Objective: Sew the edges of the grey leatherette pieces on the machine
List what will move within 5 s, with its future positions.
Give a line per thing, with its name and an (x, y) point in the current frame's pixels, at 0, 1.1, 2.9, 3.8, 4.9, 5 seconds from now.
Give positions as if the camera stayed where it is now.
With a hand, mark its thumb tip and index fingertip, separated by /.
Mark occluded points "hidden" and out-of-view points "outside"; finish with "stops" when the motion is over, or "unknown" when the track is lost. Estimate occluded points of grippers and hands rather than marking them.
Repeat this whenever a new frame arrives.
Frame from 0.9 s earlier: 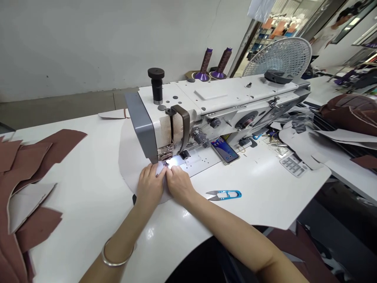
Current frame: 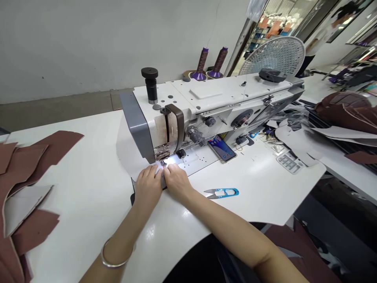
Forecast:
grey leatherette piece: (128, 151) (127, 147) (131, 148) (129, 134) stops
grey leatherette piece: hidden hidden hidden outside (97, 196) (101, 191)
left hand: (158, 175)/(162, 171) (150, 173)/(158, 165) (137, 152)/(136, 153) outside (158, 204)/(167, 195) (163, 192)/(173, 183)
right hand: (168, 175)/(165, 176) (167, 174)/(165, 175) (165, 177)/(164, 180) (160, 181)/(163, 185) (179, 201)/(167, 195) (184, 197)/(171, 188)

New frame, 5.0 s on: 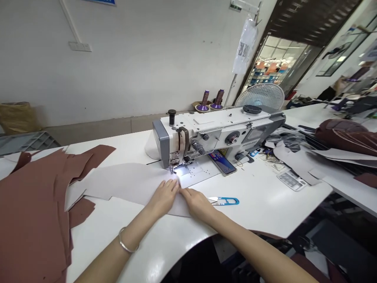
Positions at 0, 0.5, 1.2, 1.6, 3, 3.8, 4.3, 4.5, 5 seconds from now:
grey leatherette piece: (130, 185) (122, 201) (120, 202) (118, 201) (119, 197) (120, 197) (120, 194) (120, 185) (125, 171)
left hand: (173, 192)/(181, 187) (163, 188)/(169, 183) (167, 183)/(176, 177) (169, 183)/(175, 178) (171, 180)/(175, 175) (169, 182)/(174, 175) (169, 180)/(171, 175) (168, 180)/(171, 175) (166, 178)/(170, 174)
right hand: (190, 199)/(180, 191) (180, 187)/(177, 187) (179, 185)/(178, 187) (178, 186)/(176, 186) (177, 183)/(174, 182) (177, 181)/(175, 182) stops

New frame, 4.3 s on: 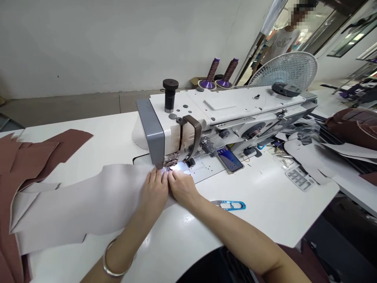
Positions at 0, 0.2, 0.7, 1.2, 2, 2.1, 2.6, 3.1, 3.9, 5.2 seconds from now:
grey leatherette piece: (94, 204) (95, 193) (101, 172) (110, 157) (111, 146) (111, 145) (110, 143) (111, 143) (107, 152) (104, 172)

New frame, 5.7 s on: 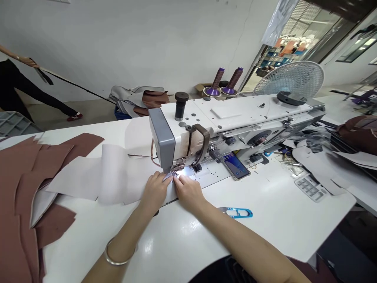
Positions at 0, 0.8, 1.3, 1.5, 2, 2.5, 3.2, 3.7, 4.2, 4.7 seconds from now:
grey leatherette piece: (115, 175) (113, 173) (112, 165) (79, 212) (169, 236) (169, 253) (174, 253) (174, 248) (174, 241) (173, 237)
left hand: (165, 181)/(172, 178) (164, 181)/(171, 176) (56, 171)/(71, 166) (39, 251)/(76, 216) (187, 263)/(184, 264) (170, 190)/(177, 184) (170, 185)/(176, 179) stops
right hand: (178, 184)/(175, 181) (179, 184)/(175, 181) (176, 187)/(172, 186) (177, 184)/(174, 186) (183, 191)/(178, 190) (180, 191)/(178, 190) (180, 187)/(177, 189) stops

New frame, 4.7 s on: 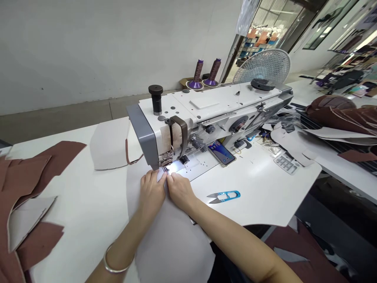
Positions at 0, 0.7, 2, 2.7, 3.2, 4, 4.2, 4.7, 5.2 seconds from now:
grey leatherette piece: (170, 230) (169, 224) (160, 208) (150, 188) (152, 187) (154, 188) (150, 187) (149, 184) (147, 182)

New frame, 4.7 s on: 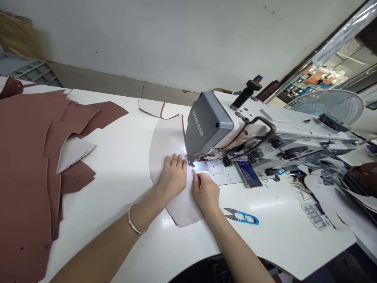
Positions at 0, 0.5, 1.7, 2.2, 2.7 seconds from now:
left hand: (182, 170)/(185, 161) (180, 167)/(185, 158) (184, 152)/(186, 154) (185, 150)/(186, 144) (188, 145)/(187, 146)

